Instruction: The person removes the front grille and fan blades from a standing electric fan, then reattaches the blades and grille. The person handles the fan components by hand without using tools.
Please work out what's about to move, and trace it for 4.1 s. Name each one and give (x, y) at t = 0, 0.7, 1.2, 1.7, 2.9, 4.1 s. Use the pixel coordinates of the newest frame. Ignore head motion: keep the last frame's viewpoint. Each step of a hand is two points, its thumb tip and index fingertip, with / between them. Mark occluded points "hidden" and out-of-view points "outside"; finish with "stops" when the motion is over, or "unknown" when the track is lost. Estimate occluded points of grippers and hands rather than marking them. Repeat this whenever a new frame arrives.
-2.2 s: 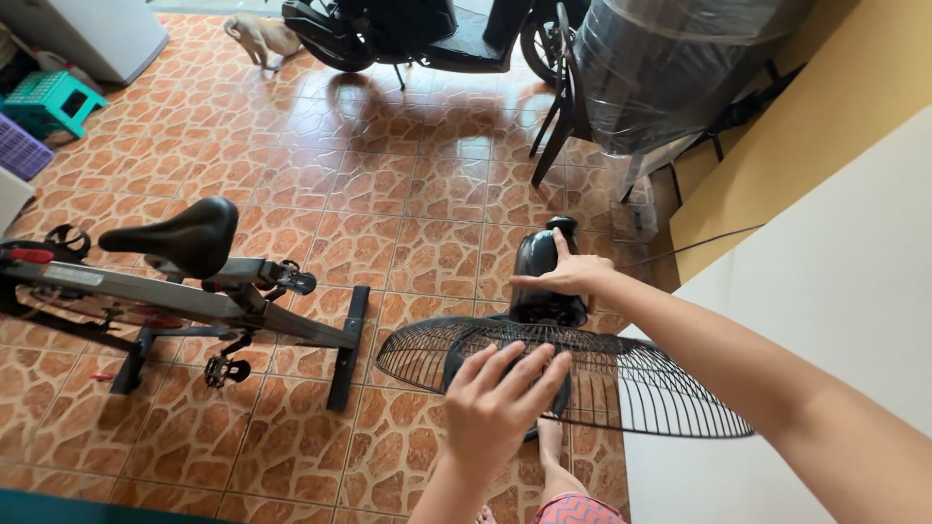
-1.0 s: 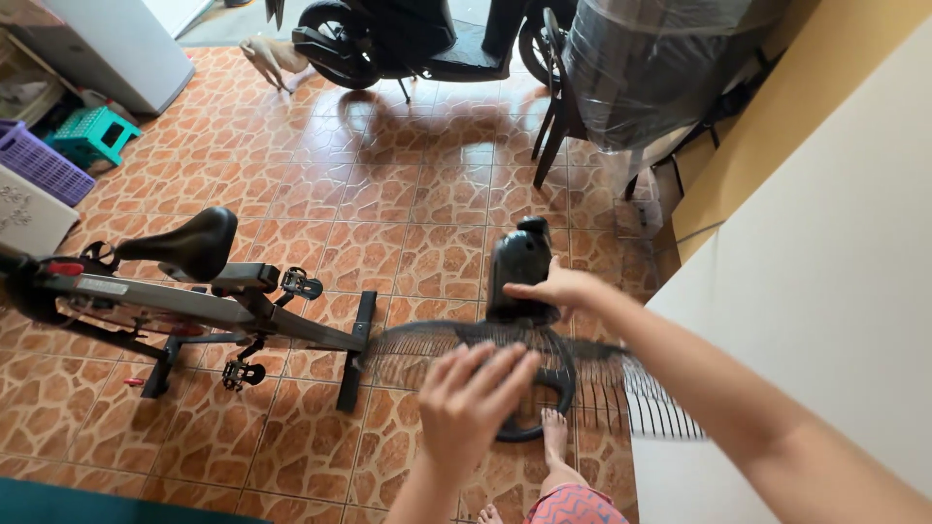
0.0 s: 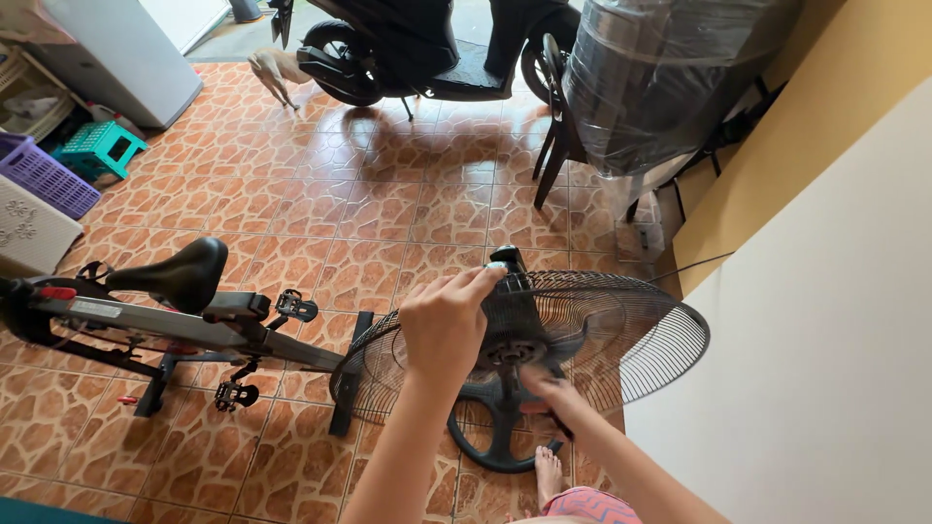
black wire fan grille: (517, 342) (510, 350) (510, 345) (501, 347) (517, 337) (520, 313)
black plastic lock nut: (561, 425) (521, 400) (524, 393) (532, 388) (535, 393) (531, 372)
left hand: (472, 289)/(496, 271) (495, 297)/(513, 284) (491, 361)/(493, 369) (484, 346)/(484, 354) (500, 332)/(477, 344) (492, 298)/(487, 319)
right hand: (525, 367)/(522, 375) (522, 345)/(496, 363) (527, 336)/(503, 362) (520, 333)/(507, 362) (530, 335)/(512, 353) (541, 307)/(519, 336)

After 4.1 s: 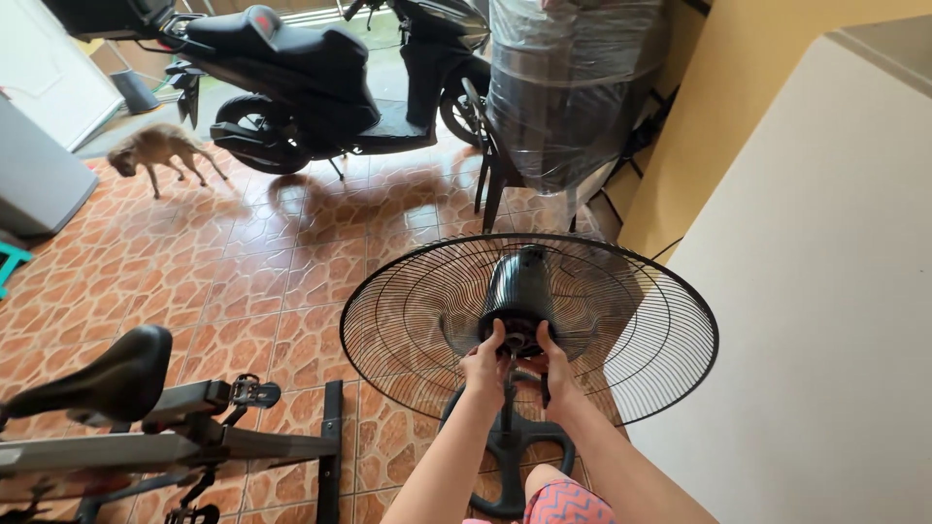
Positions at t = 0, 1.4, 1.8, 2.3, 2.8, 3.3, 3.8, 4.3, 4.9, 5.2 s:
black wire fan grille: (526, 332) (516, 337) (514, 344) (517, 357) (531, 355) (522, 351) (521, 346) (514, 347) (518, 344) (523, 348)
black plastic lock nut: (545, 389) (530, 388) (528, 399) (529, 409) (541, 410) (550, 405) (544, 399) (545, 398) (537, 396) (537, 399)
left hand: (497, 320)/(493, 342) (503, 337)/(472, 356) (501, 346)/(468, 359) (498, 353)/(470, 370) (509, 341)/(513, 364) (498, 346)/(504, 365) (507, 347)/(506, 363) (504, 347)/(501, 360) (509, 345)/(492, 366) (515, 345)/(487, 363)
right hand: (547, 322)/(527, 355) (534, 329)/(514, 354) (526, 345)/(522, 357) (533, 350)/(526, 365) (552, 350)/(525, 366) (546, 341)/(525, 370) (547, 338)/(526, 360) (539, 342)/(525, 361) (527, 342)/(525, 364) (525, 344)/(528, 364)

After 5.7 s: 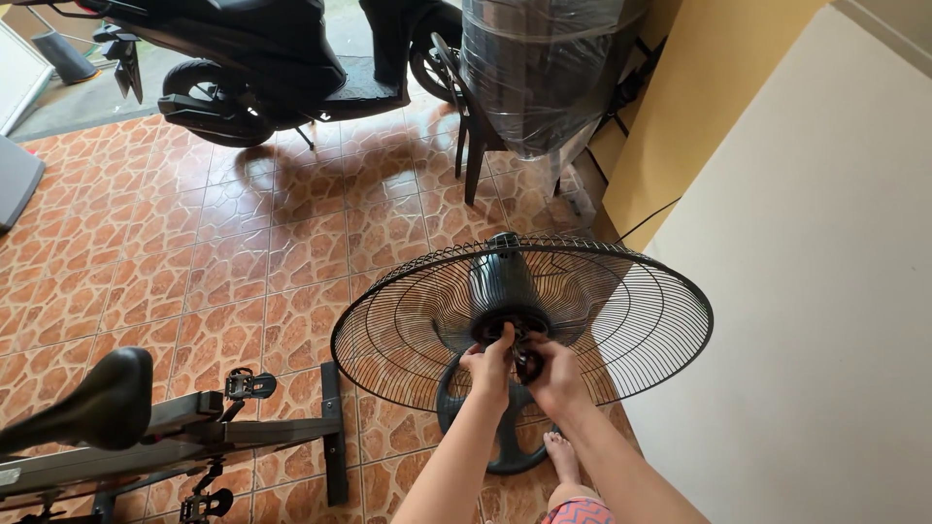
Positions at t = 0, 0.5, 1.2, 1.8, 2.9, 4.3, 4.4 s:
black wire fan grille: (518, 326) (525, 318) (523, 319) (529, 323) (516, 326) (507, 337) (504, 338)
black plastic lock nut: (529, 364) (528, 344) (527, 332) (523, 334) (506, 340) (498, 347) (496, 346)
left hand: (509, 325)/(481, 341) (511, 313)/(488, 334) (507, 317)/(505, 329) (497, 322)/(508, 333) (485, 326)/(498, 334) (504, 345)/(485, 355) (507, 344)/(483, 357)
right hand: (537, 337)/(528, 329) (533, 337)/(535, 331) (523, 328)/(540, 329) (510, 344)/(533, 328) (515, 353)/(514, 335) (520, 345)/(499, 351) (518, 345)/(498, 353)

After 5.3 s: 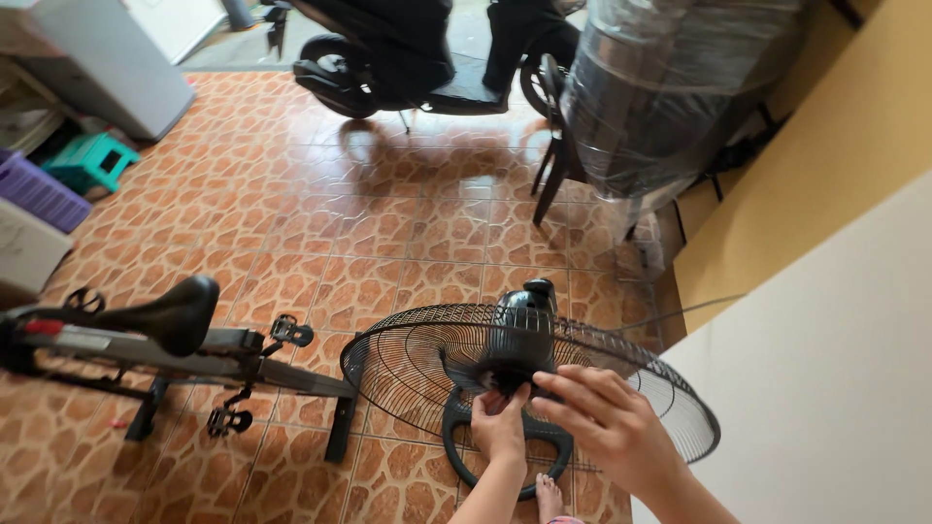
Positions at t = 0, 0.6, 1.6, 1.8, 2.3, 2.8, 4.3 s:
black wire fan grille: (521, 381) (502, 370) (499, 364) (500, 354) (507, 380) (499, 383) (527, 373)
black plastic lock nut: (505, 383) (494, 368) hidden hidden hidden hidden (536, 379)
left hand: (524, 384)/(504, 391) (505, 365)/(479, 369) (481, 337)/(468, 337) (457, 336)/(401, 322) (465, 360)/(476, 362) (475, 391)/(476, 406) (519, 340)/(539, 327)
right hand: (570, 420)/(541, 399) (590, 345)/(526, 288) (530, 384)/(476, 296) (538, 392)/(489, 309) (559, 331)/(524, 344) (536, 368)/(520, 376) (559, 354)/(529, 353)

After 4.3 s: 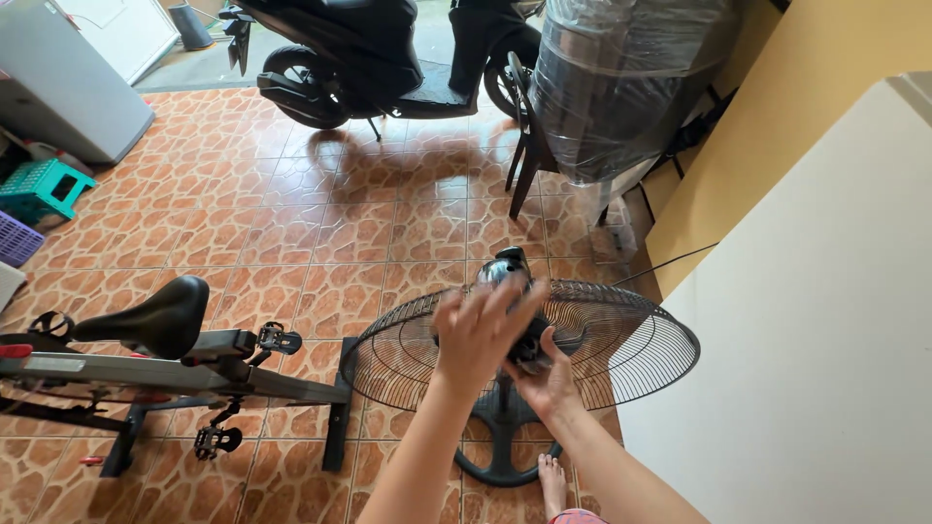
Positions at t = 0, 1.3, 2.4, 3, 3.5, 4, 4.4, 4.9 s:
black wire fan grille: (521, 344) (512, 340) (517, 318) (521, 321) (521, 336) (526, 335) (512, 332) (513, 335)
black plastic lock nut: (530, 354) (511, 346) (513, 331) (512, 329) (511, 340) stops
left hand: (514, 307)/(534, 292) (482, 326)/(505, 338) (493, 321)/(500, 343) (482, 310)/(492, 336) (506, 330)/(493, 349) (510, 332)/(487, 353) (505, 332)/(492, 357) (506, 335)/(480, 359)
right hand: (553, 328)/(524, 329) (550, 327)/(523, 336) (534, 317)/(535, 347) (538, 320)/(519, 326) (524, 330)/(519, 349) (526, 333)/(543, 348) (518, 329)/(544, 337) (516, 333)/(542, 343)

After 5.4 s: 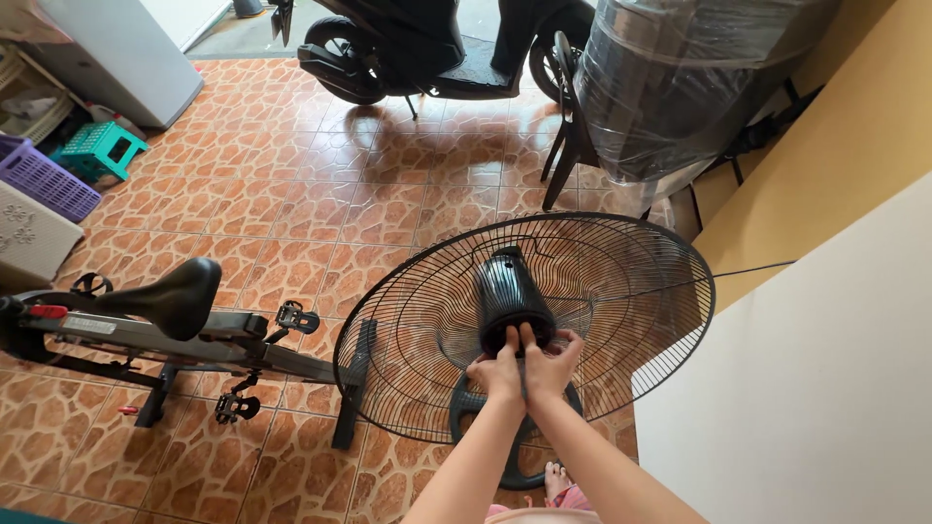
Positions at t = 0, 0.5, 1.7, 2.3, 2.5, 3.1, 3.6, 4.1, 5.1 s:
black wire fan grille: (521, 329) (522, 329) (534, 282) (532, 270) (533, 275) (532, 281) (533, 280) (533, 284) (538, 292)
black plastic lock nut: (518, 336) (516, 337) (528, 308) (522, 292) (524, 295) (531, 294) (530, 298) (531, 301) (529, 307)
left hand: (514, 330)/(488, 354) (510, 327)/(519, 347) (504, 285)/(521, 303) (503, 269)/(514, 284) (504, 274)/(515, 286) (513, 276)/(490, 312) (517, 278)/(487, 310) (516, 280)/(486, 312) (509, 293)/(513, 316)
right hand: (525, 328)/(555, 333) (523, 329)/(557, 331) (509, 321)/(544, 295) (513, 306)/(540, 271) (516, 310)/(543, 276) (534, 309)/(550, 278) (557, 294)/(549, 279) (559, 295)/(543, 282) (549, 300)/(542, 294)

